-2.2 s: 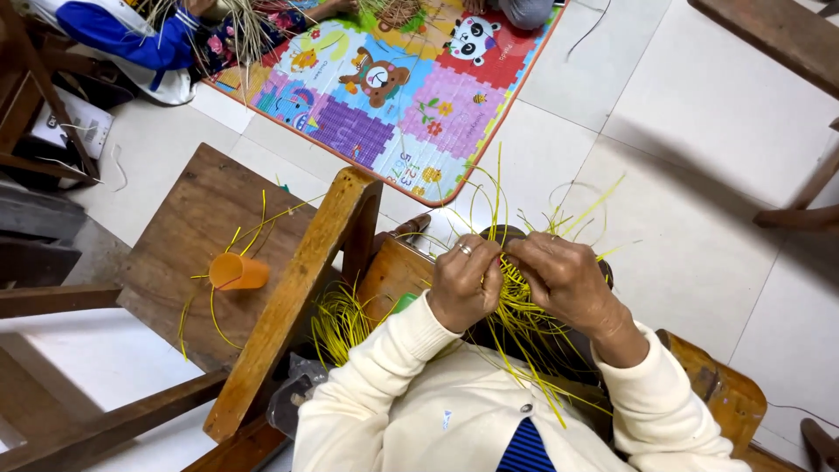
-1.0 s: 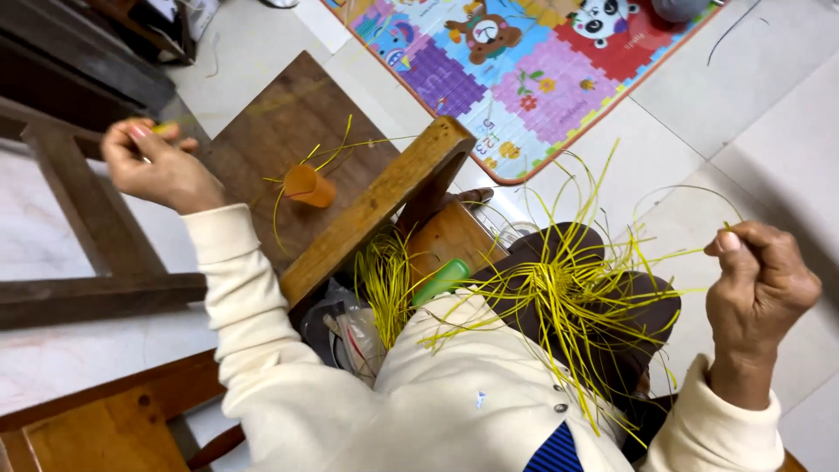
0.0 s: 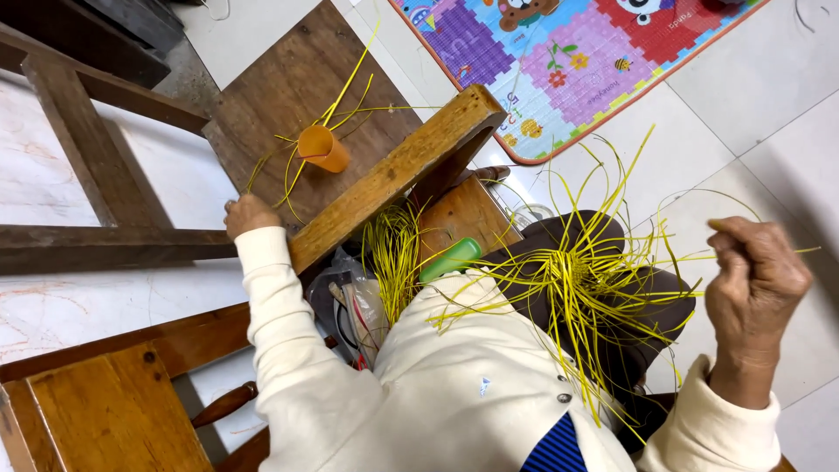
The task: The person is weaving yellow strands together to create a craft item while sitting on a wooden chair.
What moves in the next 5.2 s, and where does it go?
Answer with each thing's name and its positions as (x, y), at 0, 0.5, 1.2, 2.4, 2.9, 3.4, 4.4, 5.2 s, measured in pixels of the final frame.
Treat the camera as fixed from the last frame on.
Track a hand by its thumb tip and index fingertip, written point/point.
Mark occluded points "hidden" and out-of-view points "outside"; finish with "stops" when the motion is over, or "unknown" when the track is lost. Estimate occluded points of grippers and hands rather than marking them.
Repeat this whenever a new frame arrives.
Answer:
long yellow strand: (747, 210) (577, 243) (560, 260) (640, 184) outside (691, 238) (720, 211) (569, 258)
left hand: (260, 215)/(254, 208) (569, 238)/(575, 242) (546, 268)/(546, 269) (444, 171)/(429, 174) (647, 242)/(656, 246) (532, 265)/(538, 270) (576, 193)/(584, 200) (554, 253)/(551, 250)
right hand: (736, 251)/(711, 227) (589, 254)/(574, 253) (574, 269)/(567, 264) outside (669, 217)/(662, 213) (838, 208)/(831, 207) (758, 208)/(758, 209) (581, 269)/(572, 277)

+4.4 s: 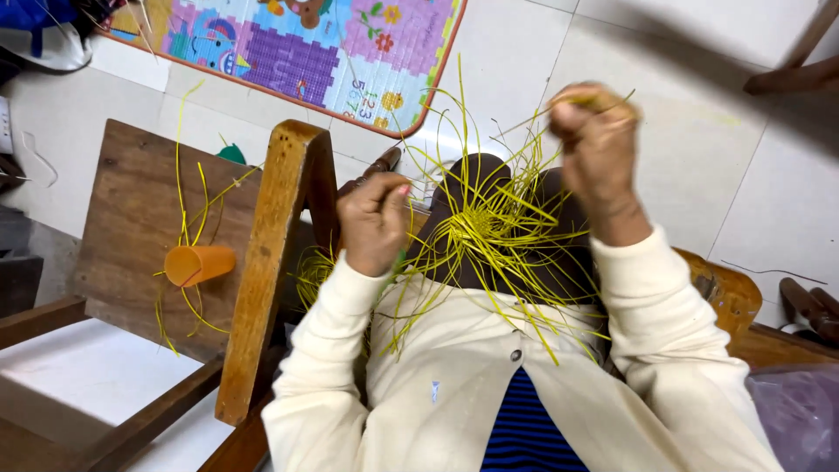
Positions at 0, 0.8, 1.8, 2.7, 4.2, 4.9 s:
yellow woven piece with loose strand ends: (475, 223) (471, 226) (463, 233) (469, 237) (472, 242) (476, 237)
long yellow strand: (524, 125) (468, 214) (457, 220) hidden hidden hidden
left hand: (403, 186)/(412, 187) (460, 214)/(456, 211) (451, 228)/(456, 230) (459, 229)/(466, 228) (462, 229)/(463, 234) (460, 225)/(465, 227)
right hand: (554, 100)/(556, 100) (478, 222)/(475, 234) (461, 229)/(456, 229) (465, 219)/(462, 221) (479, 234)/(464, 229) (483, 208)/(481, 209)

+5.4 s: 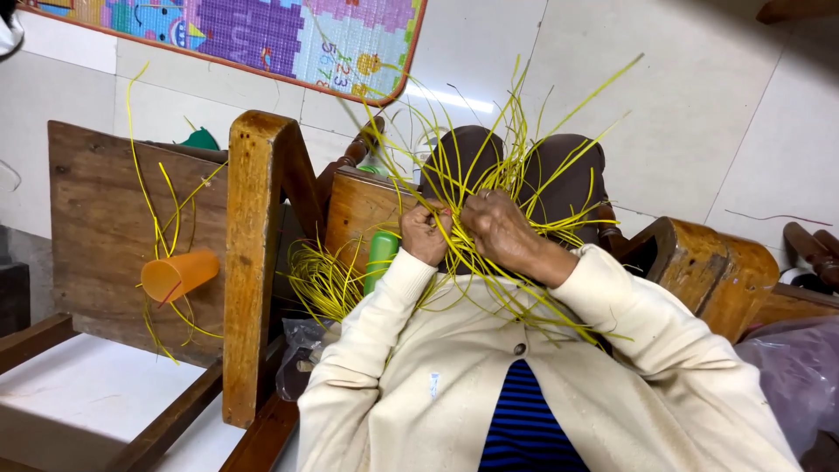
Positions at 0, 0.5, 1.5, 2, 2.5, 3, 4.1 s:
right hand: (466, 221)/(471, 231) (465, 223)/(461, 230) (454, 214)/(443, 213) (448, 203)/(443, 204) (455, 227)/(449, 226) (456, 201)/(450, 196) (454, 208)/(452, 205)

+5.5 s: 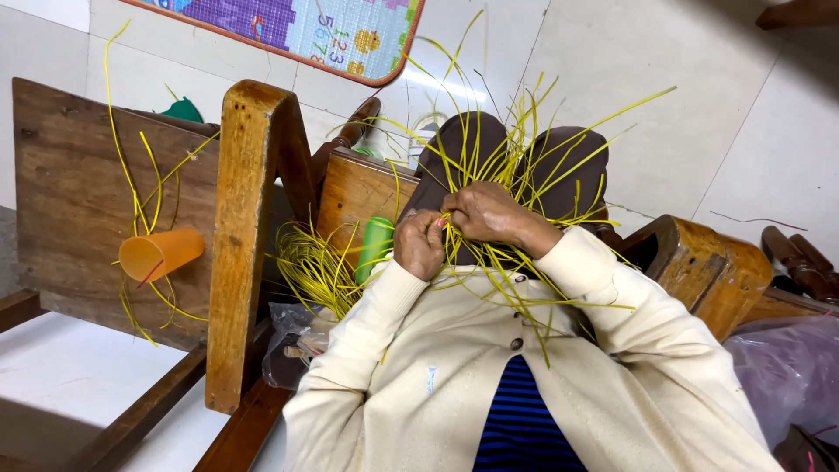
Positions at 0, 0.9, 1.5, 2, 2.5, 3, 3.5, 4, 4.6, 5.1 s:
yellow woven piece with loose strand ends: (456, 226) (457, 215) (457, 214) (455, 211) (465, 203) (462, 204) (461, 207) (467, 208) stops
long yellow strand: (115, 138) (115, 138) (115, 138) (115, 138) (115, 138) (115, 138) (115, 138) (120, 123) (88, 128) (101, 163)
left hand: (438, 219)/(443, 224) (438, 201)/(449, 204) (437, 199)/(447, 204) (438, 198)/(447, 205) (448, 198)/(448, 211) (434, 157)/(435, 164) (37, 259)/(24, 256) (141, 148)/(106, 145) (86, 159)/(69, 149) (140, 116)/(134, 62)
right hand: (446, 210)/(448, 214) (450, 191)/(451, 193) (447, 189)/(446, 188) (466, 220)/(460, 217) (467, 247)/(473, 244) (468, 252)/(470, 249) (477, 250)/(467, 251) (478, 249)/(470, 256) (475, 247)/(468, 253) (443, 199)/(431, 155)

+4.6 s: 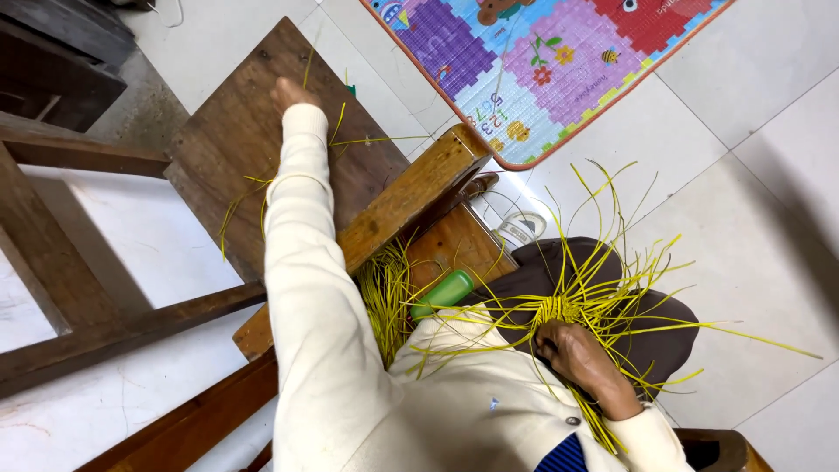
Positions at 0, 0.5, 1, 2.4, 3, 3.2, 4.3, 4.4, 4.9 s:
long yellow strand: (307, 76) (368, 127) (557, 248) (594, 296) (749, 140) (810, 167) (653, 199) (693, 204) (555, 293)
left hand: (295, 96)/(289, 83) (433, 119)/(472, 92) (553, 244)/(556, 238) (495, 320)/(510, 328) (601, 255)/(606, 252) (640, 258)/(643, 255) (624, 196)/(624, 204) (593, 204)/(601, 215) (545, 292)/(543, 290)
right hand: (549, 349)/(540, 351) (598, 306)/(619, 271) (649, 282)/(642, 298) (719, 263)/(705, 272) (702, 248)/(698, 247) (662, 251)/(654, 252) (695, 259)/(679, 259) (747, 267)/(747, 264) (585, 308)/(582, 303)

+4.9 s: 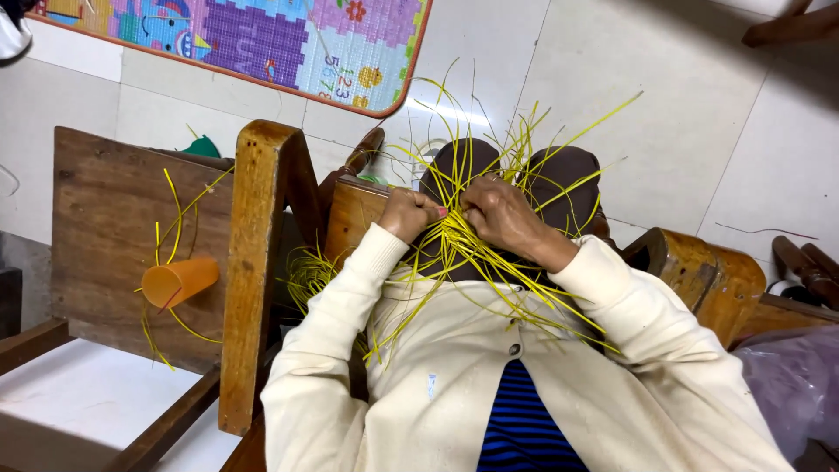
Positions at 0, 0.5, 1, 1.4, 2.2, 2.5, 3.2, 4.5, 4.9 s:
long yellow strand: (452, 210) (448, 207) (402, 188) (418, 205) (456, 202) (469, 182) (475, 178) (465, 179) (471, 169)
left hand: (446, 214)/(445, 213) (443, 205)/(449, 209) (307, 199)/(308, 197) (156, 200)/(158, 201) (393, 224)/(403, 230) (380, 239)/(388, 244) (291, 199)/(319, 232) (454, 151)/(448, 191) (476, 186)/(472, 212)
right hand: (469, 210)/(462, 209) (454, 208)/(450, 205) (487, 177)/(482, 190) (484, 192)/(483, 207) (509, 163)/(497, 174) (555, 124)/(542, 131) (565, 124)/(550, 130) (472, 185)/(467, 187) (481, 169)/(476, 171)

